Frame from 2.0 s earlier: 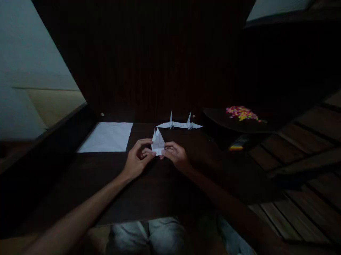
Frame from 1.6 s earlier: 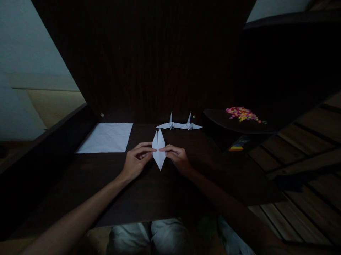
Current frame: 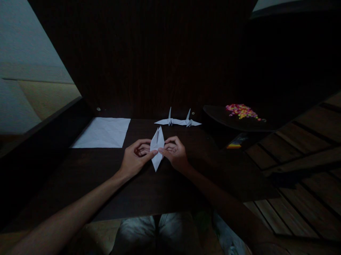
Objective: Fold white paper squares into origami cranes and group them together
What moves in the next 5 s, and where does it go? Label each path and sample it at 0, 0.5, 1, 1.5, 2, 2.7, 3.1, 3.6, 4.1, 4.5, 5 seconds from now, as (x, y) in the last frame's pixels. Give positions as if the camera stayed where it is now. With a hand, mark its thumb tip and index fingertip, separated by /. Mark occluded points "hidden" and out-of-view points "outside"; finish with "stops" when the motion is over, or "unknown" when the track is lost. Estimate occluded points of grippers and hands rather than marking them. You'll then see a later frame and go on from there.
white origami paper crane: (157, 149) (157, 148) (155, 147) (156, 145) (155, 145) (154, 153) (155, 155) (155, 152) (156, 150) (156, 153) (156, 158)
left hand: (158, 152)/(154, 143) (157, 155)/(153, 139) (155, 156)/(150, 140) (155, 154)/(157, 146) (152, 152)/(156, 147) (150, 153)/(154, 150) (149, 154)/(152, 148) (151, 153)/(152, 148) (156, 153)/(152, 157) (157, 154)/(154, 156) (149, 151)/(153, 145)
right hand: (159, 149)/(166, 144) (158, 151)/(164, 140) (159, 155)/(158, 148) (159, 154)/(156, 148) (158, 153)/(155, 148) (163, 152)/(159, 151) (163, 154)/(158, 155) (163, 152)/(158, 151) (158, 150)/(161, 152) (158, 153)/(160, 155) (157, 154)/(157, 155)

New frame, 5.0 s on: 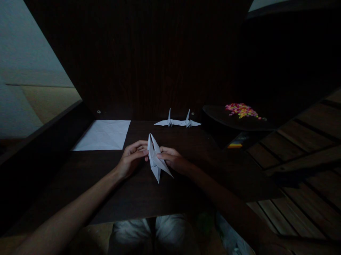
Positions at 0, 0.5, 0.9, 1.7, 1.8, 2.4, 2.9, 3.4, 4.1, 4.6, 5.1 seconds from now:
white origami paper crane: (157, 159) (155, 161) (157, 154) (152, 165) (152, 165) (152, 167) (153, 162) (154, 160) (155, 160) (154, 158) (151, 156)
left hand: (149, 152)/(153, 146) (148, 153)/(150, 149) (150, 150)/(152, 146) (157, 162)/(163, 158) (157, 162)/(163, 158) (156, 165)/(162, 162) (157, 159)/(156, 159) (157, 156)/(156, 157) (160, 158)/(156, 160) (157, 156)/(156, 157) (155, 154)/(153, 156)
right hand: (157, 155)/(157, 156) (156, 158)/(157, 159) (157, 152)/(161, 153) (163, 150)/(160, 150) (163, 152)/(160, 149) (165, 155)/(161, 152) (162, 156)/(165, 152) (163, 150)/(162, 148) (164, 147)/(168, 140) (164, 146)/(165, 146) (164, 146)/(163, 147)

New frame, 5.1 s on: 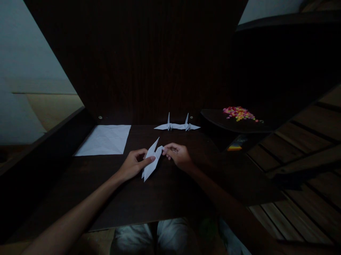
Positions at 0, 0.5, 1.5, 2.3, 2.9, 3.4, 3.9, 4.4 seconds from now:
white origami paper crane: (151, 160) (150, 158) (152, 161) (153, 162) (154, 154) stops
left hand: (155, 158)/(153, 160) (154, 156)/(151, 158) (155, 158)/(152, 161) (157, 161)/(154, 163) (152, 151)/(153, 153) (155, 156)/(155, 150) (153, 155)/(151, 145) (155, 158)/(152, 149)
right hand: (163, 150)/(163, 151) (166, 149)/(164, 149) (163, 150)/(164, 152) (162, 151)/(163, 154) (159, 155)/(159, 148) (158, 158)/(160, 151) (158, 155)/(161, 149) (159, 156)/(164, 143)

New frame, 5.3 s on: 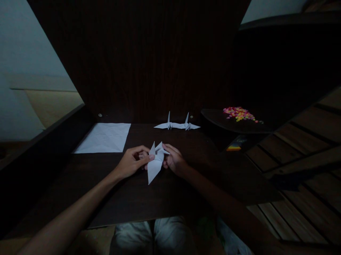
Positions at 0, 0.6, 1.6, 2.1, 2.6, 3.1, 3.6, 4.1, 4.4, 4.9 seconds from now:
white origami paper crane: (156, 160) (156, 158) (153, 164) (153, 165) (151, 166) (151, 167) (151, 167) (156, 155) (152, 151) (155, 160)
left hand: (154, 158)/(152, 158) (154, 156)/(153, 154) (154, 157)/(150, 159) (153, 155)/(150, 158) (153, 156)/(151, 157) (151, 153)/(149, 154) (147, 149)/(149, 153) (157, 161)/(155, 161) (154, 158)/(155, 157) (154, 160)/(155, 166)
right hand: (162, 146)/(161, 148) (156, 157)/(157, 157) (154, 161)/(156, 164) (153, 163)/(155, 166) (152, 165)/(156, 167) (152, 165)/(157, 167) (152, 165)/(156, 167) (158, 155)/(156, 153) (169, 155)/(169, 146) (156, 158)/(158, 160)

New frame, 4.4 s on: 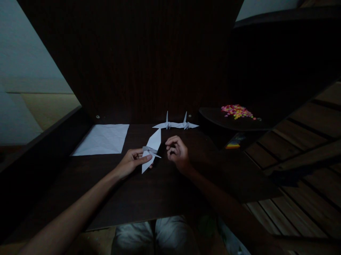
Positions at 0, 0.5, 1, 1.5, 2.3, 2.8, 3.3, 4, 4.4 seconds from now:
white origami paper crane: (151, 151) (154, 160) (156, 160) (159, 157) (154, 149) (154, 152) (170, 145) (184, 134) (184, 134)
left hand: (153, 158)/(154, 157) (153, 160)/(154, 166) (155, 164)/(156, 169) (155, 164)/(153, 169) (151, 153)/(152, 158) (154, 153)/(154, 159) (147, 143)/(153, 154) (149, 145)/(154, 155) (149, 146)/(154, 156)
right hand: (167, 155)/(167, 146) (155, 158)/(157, 160) (158, 155)/(159, 159) (163, 150)/(163, 152) (170, 137)/(171, 146) (162, 154)/(165, 158) (181, 143)/(182, 149) (190, 131)/(191, 133) (187, 132)/(191, 133)

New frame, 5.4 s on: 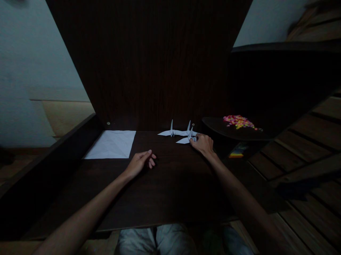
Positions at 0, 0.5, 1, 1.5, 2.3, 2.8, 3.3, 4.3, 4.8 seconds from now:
white origami paper crane: (189, 140) (191, 140) (191, 140) (190, 139) (179, 148) (162, 151) (156, 148) stops
left hand: (152, 150)/(156, 159) (143, 148)/(142, 147) (134, 149)/(129, 150) (133, 149)/(130, 149) (156, 159)/(155, 157) (156, 160)/(157, 156) (153, 158)/(155, 156) stops
right hand: (192, 139)/(195, 140) (207, 133)/(204, 138) (168, 159)/(171, 165) (197, 140)/(200, 143) (186, 142)/(186, 148) (169, 142)/(168, 149) (162, 147)/(165, 156) (158, 156)/(158, 159) (157, 156)/(155, 158)

